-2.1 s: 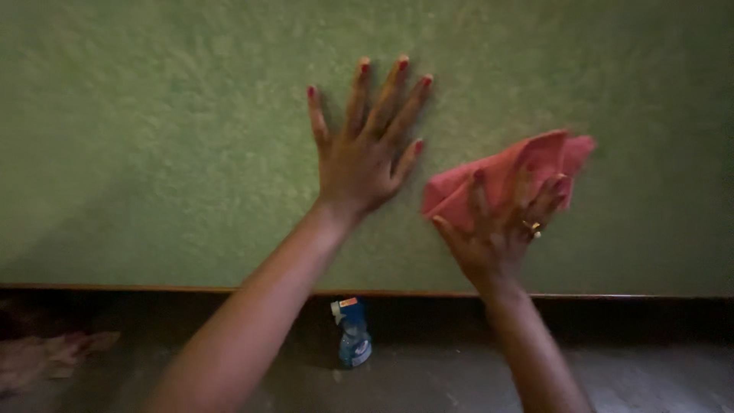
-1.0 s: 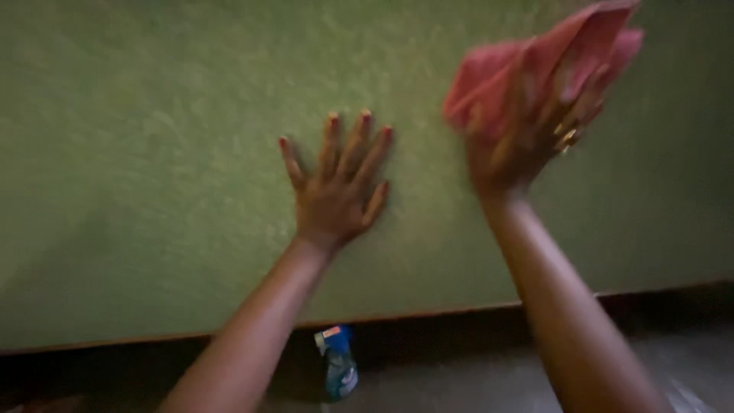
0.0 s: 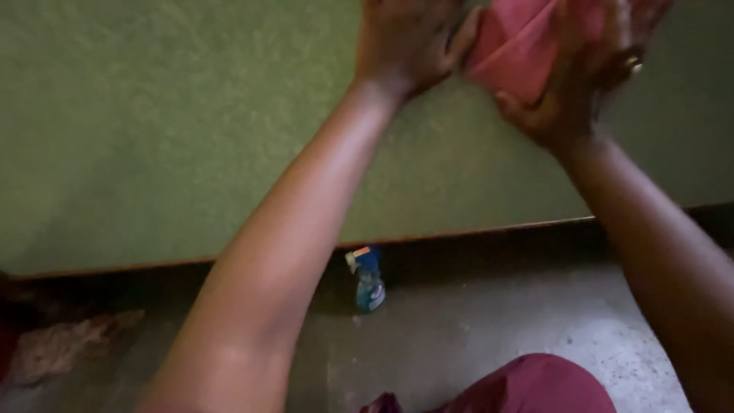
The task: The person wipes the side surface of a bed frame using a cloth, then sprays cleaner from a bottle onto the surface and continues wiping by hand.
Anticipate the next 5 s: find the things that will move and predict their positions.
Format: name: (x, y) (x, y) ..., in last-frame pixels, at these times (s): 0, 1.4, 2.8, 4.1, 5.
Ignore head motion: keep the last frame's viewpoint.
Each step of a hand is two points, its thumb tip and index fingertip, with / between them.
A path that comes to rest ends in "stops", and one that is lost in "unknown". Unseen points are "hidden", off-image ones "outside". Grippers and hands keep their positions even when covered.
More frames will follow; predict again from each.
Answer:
pink cloth: (548, 34) (602, 20) outside (599, 33) (600, 24)
left hand: (466, 30)/outside (480, 55)/outside (447, 80)/outside (498, 95)/(465, 31) (517, 61)/outside
right hand: (500, 87)/(572, 5) (524, 58)/outside (521, 37)/outside (521, 92)/(570, 11) (525, 70)/outside

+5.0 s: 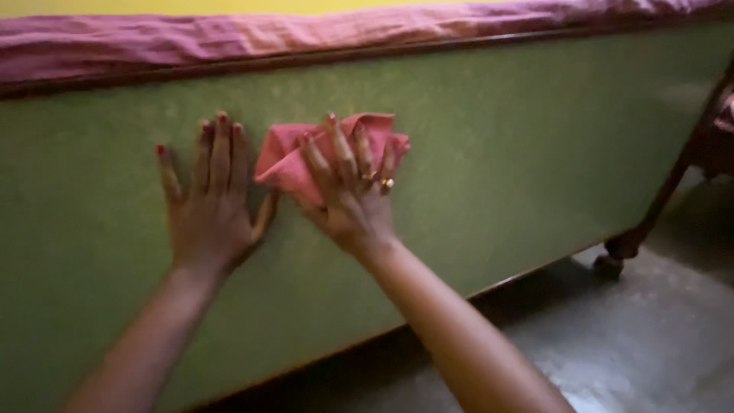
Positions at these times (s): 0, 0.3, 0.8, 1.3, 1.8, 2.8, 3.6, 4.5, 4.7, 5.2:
pink cloth: (330, 154) (332, 163) (313, 164) (302, 175) (298, 194) (301, 202) (292, 211) (286, 234) (285, 233) (276, 235)
left hand: (274, 186)/(231, 125) (297, 220)/(260, 163) (299, 237)/(252, 200) (298, 250)/(281, 207) (289, 276)/(277, 217) (274, 281)/(278, 225) (278, 291)/(272, 238) (280, 302)/(261, 257) (279, 298)/(261, 259) (274, 294)/(251, 258)
right hand: (287, 190)/(302, 136) (286, 197)/(303, 146) (276, 203)/(280, 150) (280, 209)/(284, 168) (277, 236)/(279, 196) (274, 246)/(282, 204) (270, 253)/(276, 215) (265, 273)/(265, 235) (263, 274)/(264, 236) (273, 307)/(258, 276)

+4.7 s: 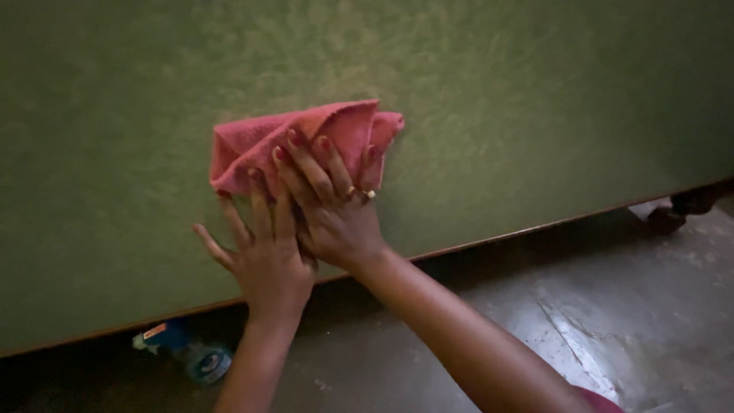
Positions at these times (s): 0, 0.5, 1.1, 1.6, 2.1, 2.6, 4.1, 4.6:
pink cloth: (305, 150) (293, 152) (294, 162) (283, 184) (278, 200) (280, 209) (270, 162) (284, 161)
blue spray bottle: (192, 352) (192, 352) (192, 352) (192, 352) (192, 352) (183, 379) (271, 137) (280, 153)
left hand: (300, 225)/(277, 181) (294, 222)/(265, 180) (292, 220)/(259, 180) (285, 226)/(253, 192) (276, 237)/(247, 208) (277, 243)/(250, 216) (299, 221)/(258, 179) (326, 241)/(259, 180)
right hand: (280, 201)/(279, 155) (294, 238)/(274, 203) (197, 290)/(147, 230) (136, 347)/(95, 297) (163, 378)/(113, 353) (156, 367)/(129, 362) (246, 87)/(267, 18) (255, 106)/(273, 57)

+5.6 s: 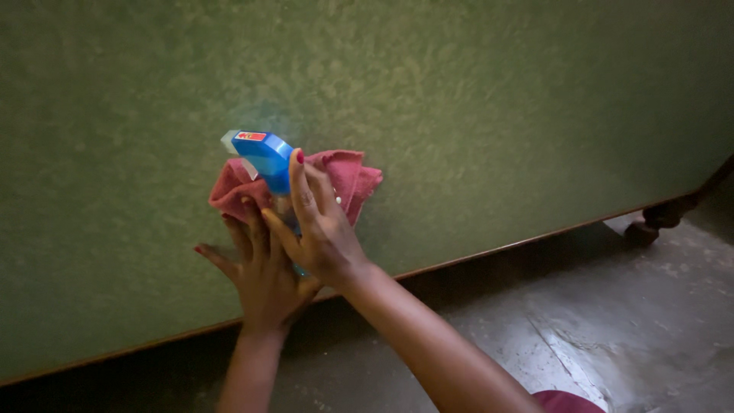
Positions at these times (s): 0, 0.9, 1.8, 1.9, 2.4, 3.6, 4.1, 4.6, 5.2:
pink cloth: (298, 187) (303, 195) (307, 194) (306, 195) (296, 191) (296, 193) (298, 194) (296, 204) (285, 204)
blue spray bottle: (284, 201) (363, 198) (368, 208) (366, 211) (354, 197) (459, 183) (426, 236) (445, 236) (436, 251)
left hand: (331, 260)/(265, 206) (316, 243)/(279, 198) (317, 243)/(282, 200) (318, 243)/(282, 200) (317, 238)/(279, 198) (319, 241)/(276, 200) (321, 241)/(279, 197) (325, 249)/(287, 201) (313, 247)/(275, 198)
right hand: (267, 216)/(299, 156) (338, 197)/(400, 150) (343, 196)/(377, 152) (339, 200)/(373, 156) (314, 186)/(367, 127) (436, 163)/(499, 124) (396, 234)/(435, 186) (419, 224)/(475, 183) (413, 243)/(455, 205)

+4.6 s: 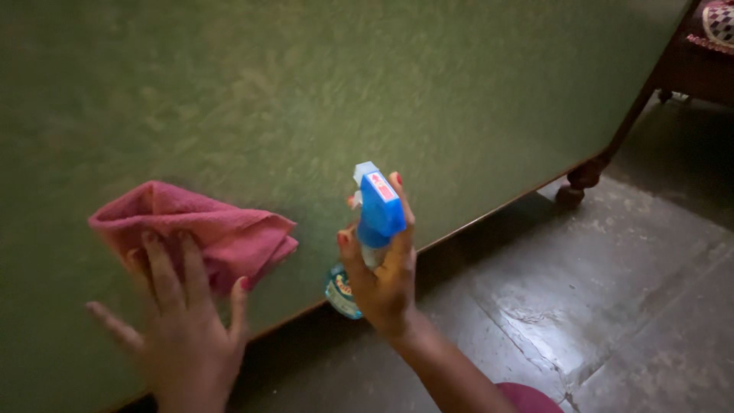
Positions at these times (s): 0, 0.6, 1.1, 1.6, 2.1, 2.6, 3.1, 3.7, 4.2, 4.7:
pink cloth: (193, 235) (175, 239) (176, 248) (179, 248) (180, 245) (179, 247) (178, 249) (193, 239) (192, 240) (199, 236)
blue spray bottle: (369, 247) (367, 261) (374, 229) (387, 208) (419, 204) (399, 244) (322, 349) (300, 373) (270, 387) (238, 403)
left hand: (240, 281)/(181, 234) (223, 282)/(160, 234) (219, 288)/(151, 249) (221, 288)/(155, 246) (222, 288)/(159, 245) unknown
right hand: (341, 235)/(394, 181) (342, 255)/(380, 206) (331, 224)/(385, 171) (348, 190)/(411, 139) (390, 187)/(453, 151) (369, 229)/(411, 184) (289, 353)/(284, 326) (283, 376)/(285, 349) (266, 388)/(260, 344) (192, 316)/(178, 255)

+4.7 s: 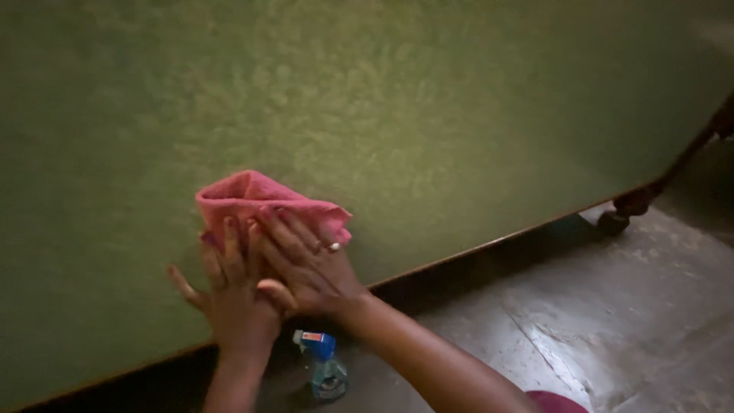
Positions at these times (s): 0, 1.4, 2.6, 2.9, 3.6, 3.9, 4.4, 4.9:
pink cloth: (270, 217) outside (258, 65) (271, 109) (252, 103) outside (267, 120) (249, 23)
left hand: (273, 268)/(250, 226) (260, 1)/outside (265, 151)/(230, 92) (263, 205)/(237, 146) (259, 188)/(202, 126) (256, 188)/(198, 127) (269, 196)/(204, 135) (266, 191)/(205, 127)
right hand: (257, 286)/(253, 230) (270, 39)/outside (264, 140)/(256, 60) (267, 162)/(255, 104) (265, 147)/(233, 86) (243, 56)/outside (270, 164)/(239, 117) (268, 93)/(242, 11)

